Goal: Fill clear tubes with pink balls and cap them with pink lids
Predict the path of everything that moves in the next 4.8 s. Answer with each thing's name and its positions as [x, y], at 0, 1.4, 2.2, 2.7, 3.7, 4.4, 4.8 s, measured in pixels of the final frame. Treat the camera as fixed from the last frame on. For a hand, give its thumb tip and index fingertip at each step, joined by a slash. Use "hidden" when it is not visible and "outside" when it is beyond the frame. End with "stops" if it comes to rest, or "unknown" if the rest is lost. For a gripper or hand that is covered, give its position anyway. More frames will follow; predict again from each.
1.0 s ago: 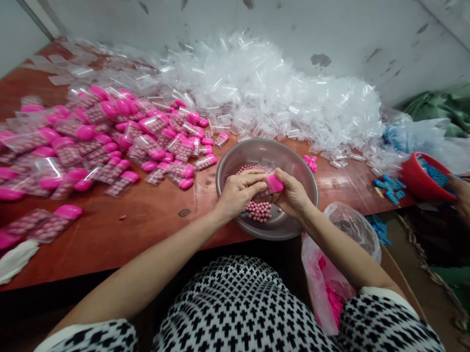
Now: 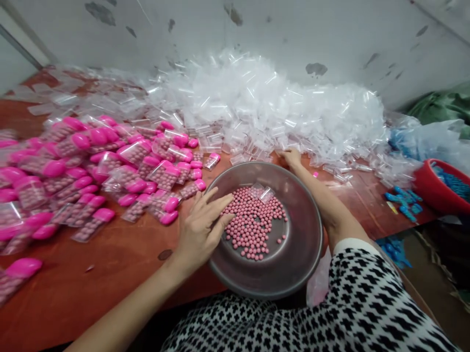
clear plastic tube: hidden [242, 232] [269, 223] [262, 218] [258, 221] [265, 219] [261, 216]
pink lid: [315, 186] [315, 186] [315, 186] [315, 186] [315, 186] [315, 186] [302, 182]
left hand: [232, 215]/[237, 199] [237, 223]/[242, 208] [270, 233]/[272, 214] [269, 226]/[265, 210] [271, 233]/[264, 215] [267, 222]/[264, 209] [266, 220]/[259, 208]
right hand: [280, 153]/[282, 155] [247, 243]/[242, 238] [275, 233]/[269, 211] [323, 199]/[317, 192] [268, 223]/[266, 225] [326, 183]/[319, 179] [299, 185]/[298, 184]

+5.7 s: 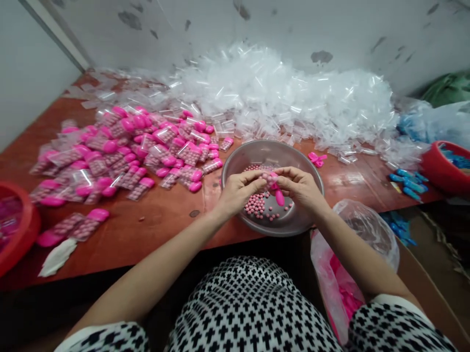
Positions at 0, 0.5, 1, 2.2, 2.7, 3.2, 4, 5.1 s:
clear plastic tube: [265, 180] [263, 182] [263, 177] [259, 166] hidden hidden hidden hidden
pink lid: [277, 189] [271, 179] [271, 173] [265, 158] hidden hidden hidden hidden
clear plastic tube: hidden hidden hidden hidden hidden [282, 161] [271, 199] [266, 173]
left hand: [271, 179]/[271, 174] [266, 184]/[271, 179] [270, 180]/[273, 179] [258, 161]/[262, 156] [243, 162]/[242, 151] [247, 168]/[250, 161] [249, 171]/[255, 168] [262, 174]/[265, 160]
right hand: [277, 178]/[274, 175] [273, 186]/[270, 180] [274, 178]/[270, 173] [291, 150]/[270, 164] [312, 149]/[310, 148] [285, 159]/[284, 157] [285, 205]/[266, 197] [270, 184]/[271, 165]

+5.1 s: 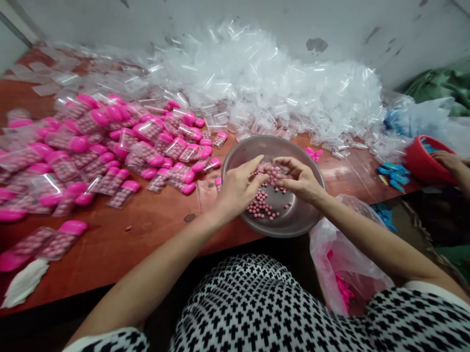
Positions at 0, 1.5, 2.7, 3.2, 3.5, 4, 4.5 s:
pink lid: [311, 153] [311, 153] [311, 153] [314, 158] [316, 173] [313, 195] [315, 187]
left hand: [266, 175]/[269, 159] [275, 181]/[273, 171] [277, 177]/[271, 170] [276, 178]/[268, 173] [277, 180]/[270, 175] stops
right hand: [275, 185]/[274, 164] [277, 182]/[273, 181] [323, 154]/[316, 154] [317, 155]/[314, 155] [317, 174]/[317, 176] [320, 186]/[315, 185] [309, 199]/[306, 195]

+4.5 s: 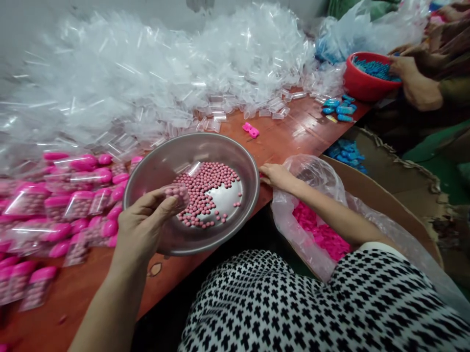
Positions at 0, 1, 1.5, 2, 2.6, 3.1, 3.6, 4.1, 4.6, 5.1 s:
clear plastic tube: [176, 194] [179, 197] [172, 202] [176, 201] [160, 198] [145, 194] hidden hidden hidden hidden
pink lid: [255, 166] [221, 143] [180, 191] [178, 191] [173, 181] [154, 177] hidden hidden hidden hidden
clear plastic tube: hidden hidden hidden hidden hidden hidden hidden [192, 121] [183, 170] [222, 189]
left hand: [181, 195]/[176, 187] [183, 201]/[190, 188] [182, 207]/[192, 201] [187, 206]/[197, 207] [167, 198]/[175, 193] [149, 188]/[155, 183] [122, 193]/[106, 172] [145, 194]/[142, 179] [154, 198]/[154, 183] [150, 197]/[154, 182]
right hand: [260, 178]/[258, 175] [229, 161]/[225, 154] [189, 204]/[190, 203] [187, 205]/[166, 194] [183, 207]/[163, 171] [170, 207]/[144, 166] [238, 129]/[235, 124] [192, 125]/[194, 127] [189, 170]/[188, 172] [226, 193]/[225, 189]

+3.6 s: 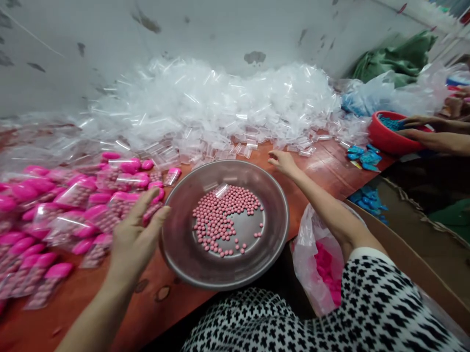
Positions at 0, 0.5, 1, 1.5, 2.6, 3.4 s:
clear plastic tube: hidden [236, 150] [215, 190] [247, 216] [228, 210] [217, 207]
left hand: [169, 207]/[161, 185] [186, 211]/[185, 196] [191, 216]/[195, 201] [189, 214]/[196, 201] [228, 220]/[232, 206] [221, 212]/[217, 201]
right hand: [270, 160]/[267, 155] [235, 152]/[235, 154] [221, 191]/[218, 192] [251, 221]/[250, 216] [232, 219]/[224, 204] [236, 219]/[237, 209]

